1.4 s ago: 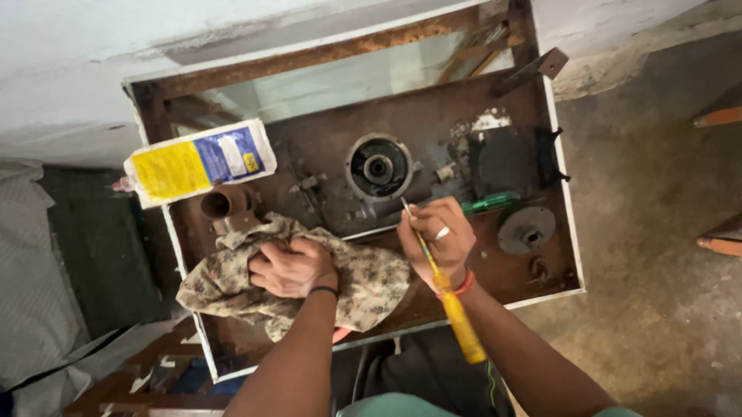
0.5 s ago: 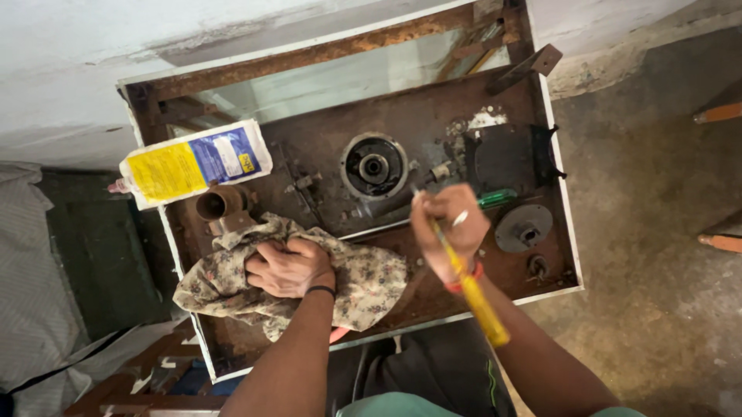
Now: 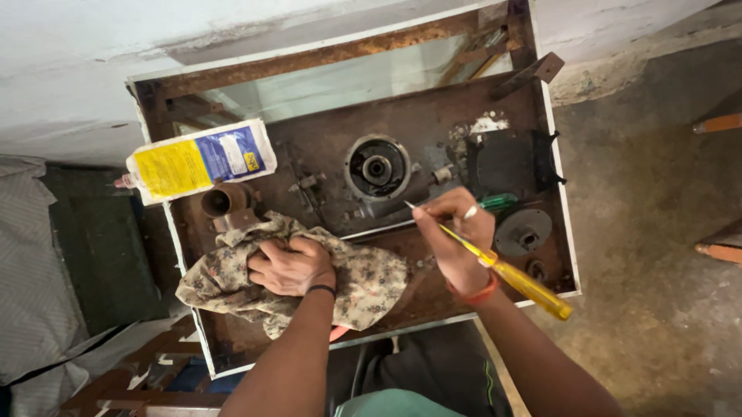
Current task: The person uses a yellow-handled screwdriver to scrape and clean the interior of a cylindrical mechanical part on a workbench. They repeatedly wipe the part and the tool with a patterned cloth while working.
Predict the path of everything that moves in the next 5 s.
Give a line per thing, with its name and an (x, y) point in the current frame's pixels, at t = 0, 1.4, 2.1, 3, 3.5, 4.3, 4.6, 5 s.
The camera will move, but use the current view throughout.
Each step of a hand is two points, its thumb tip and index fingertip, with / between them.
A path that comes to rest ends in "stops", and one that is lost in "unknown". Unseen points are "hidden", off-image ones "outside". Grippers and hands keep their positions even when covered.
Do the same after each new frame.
yellow-handled screwdriver: (492, 262) (448, 171) (513, 180) (490, 274) (484, 229) (447, 268) (470, 263) (467, 261)
floral patterned cloth: (297, 278) (319, 267) (323, 258) (329, 246) (328, 244) stops
left hand: (289, 239)/(280, 248) (398, 277)/(391, 236) (455, 253)/(440, 204) (303, 242)/(297, 244) (317, 233)/(303, 231) stops
right hand: (418, 213)/(430, 216) (446, 145)/(456, 134) (536, 169)/(548, 168) (483, 210)/(472, 202) (466, 180)/(445, 189) (414, 203)/(423, 203) (421, 203)/(433, 210) (424, 199)/(433, 206)

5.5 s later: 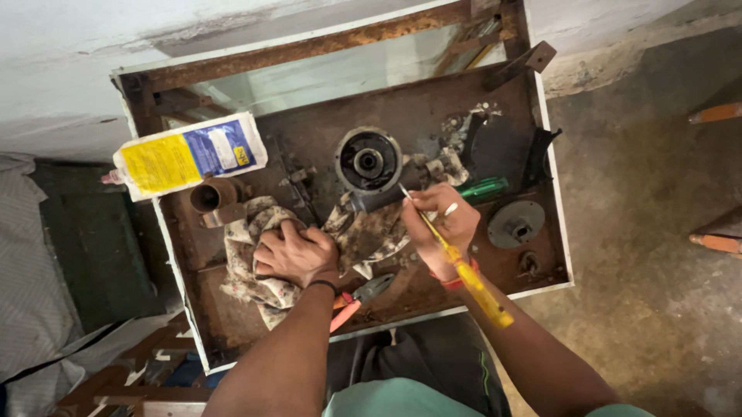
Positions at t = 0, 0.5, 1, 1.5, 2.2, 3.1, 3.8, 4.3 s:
yellow-handled screwdriver: (454, 258) (451, 262) (457, 250) (447, 262) (479, 240) (447, 269) (440, 275) (422, 285)
right hand: (413, 195)/(421, 200) (407, 201)/(418, 207) (409, 192)/(420, 196) (405, 195)/(415, 200) (415, 181)/(423, 187) (402, 204)/(412, 205) (396, 212)/(405, 215) (388, 216)/(394, 225)

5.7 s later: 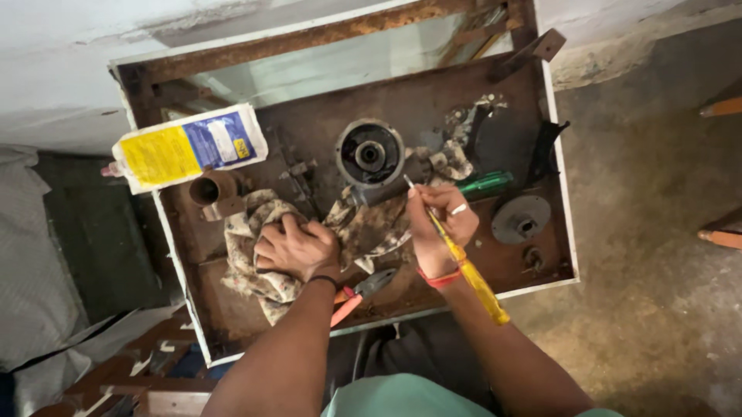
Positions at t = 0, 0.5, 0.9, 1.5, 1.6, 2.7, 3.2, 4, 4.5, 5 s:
yellow-handled screwdriver: (457, 253) (450, 258) (466, 241) (442, 269) (440, 272) (443, 270) (436, 270) (437, 270) (433, 279) (427, 282)
right hand: (405, 198)/(414, 207) (403, 192)/(414, 201) (407, 193)/(416, 197) (404, 205)/(413, 209) (398, 207)/(408, 214) (397, 204)/(410, 214) (393, 204)/(407, 213) (392, 200)/(405, 210) (395, 203)/(407, 211) (393, 215)/(404, 218)

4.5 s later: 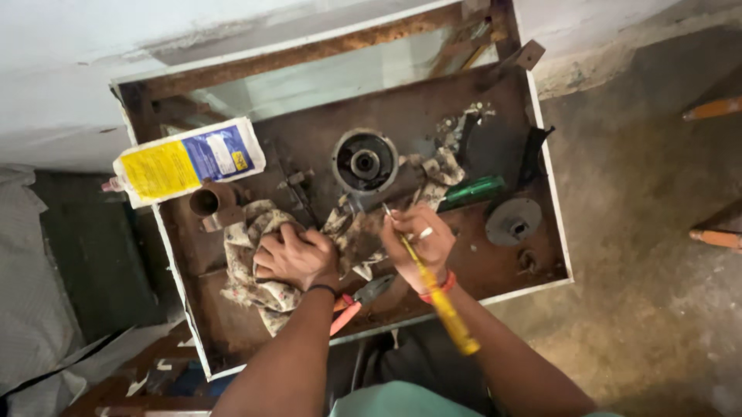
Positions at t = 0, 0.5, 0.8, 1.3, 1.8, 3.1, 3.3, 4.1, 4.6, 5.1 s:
yellow-handled screwdriver: (430, 283) (424, 286) (433, 281) (439, 270) (445, 266) (453, 254) (443, 263) (435, 273) (433, 276) (422, 278)
right hand: (391, 210)/(402, 217) (389, 221)/(399, 224) (398, 209)/(410, 218) (395, 206)/(408, 213) (401, 200)/(412, 207) (405, 193)/(416, 200) (395, 204)/(406, 211) (387, 210)/(398, 219) stops

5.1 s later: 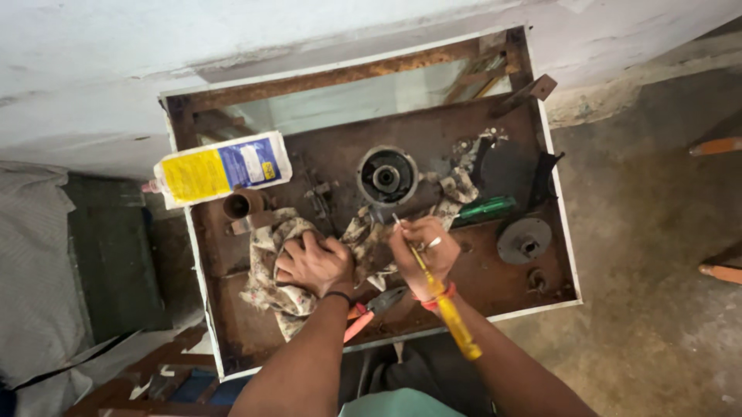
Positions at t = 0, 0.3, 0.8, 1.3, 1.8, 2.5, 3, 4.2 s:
yellow-handled screwdriver: (436, 288) (441, 288) (439, 282) (459, 267) (478, 248) (474, 251) (465, 255) (458, 266)

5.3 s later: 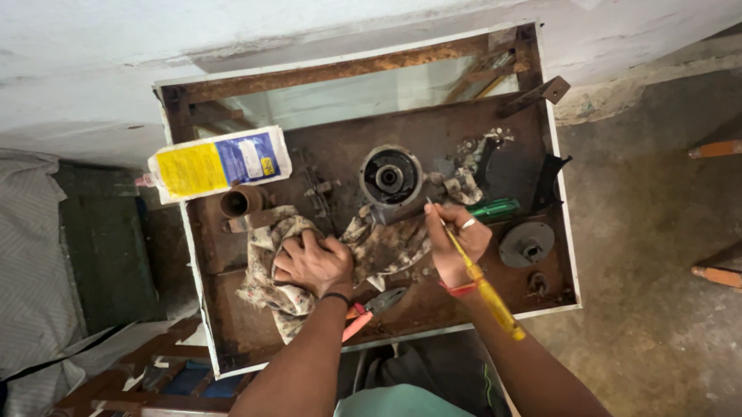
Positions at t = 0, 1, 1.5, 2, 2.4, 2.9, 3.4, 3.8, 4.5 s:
yellow-handled screwdriver: (474, 272) (442, 294) (439, 293) (431, 294) (447, 290) (458, 287) (456, 287) (436, 293) (448, 283)
right hand: (423, 210)/(427, 214) (411, 222)/(416, 228) (409, 223)/(414, 230) (407, 225)/(413, 233) (416, 220)/(421, 227) (422, 217)/(425, 222) (419, 217)/(425, 223) (410, 223)/(417, 228) (414, 212)/(420, 217)

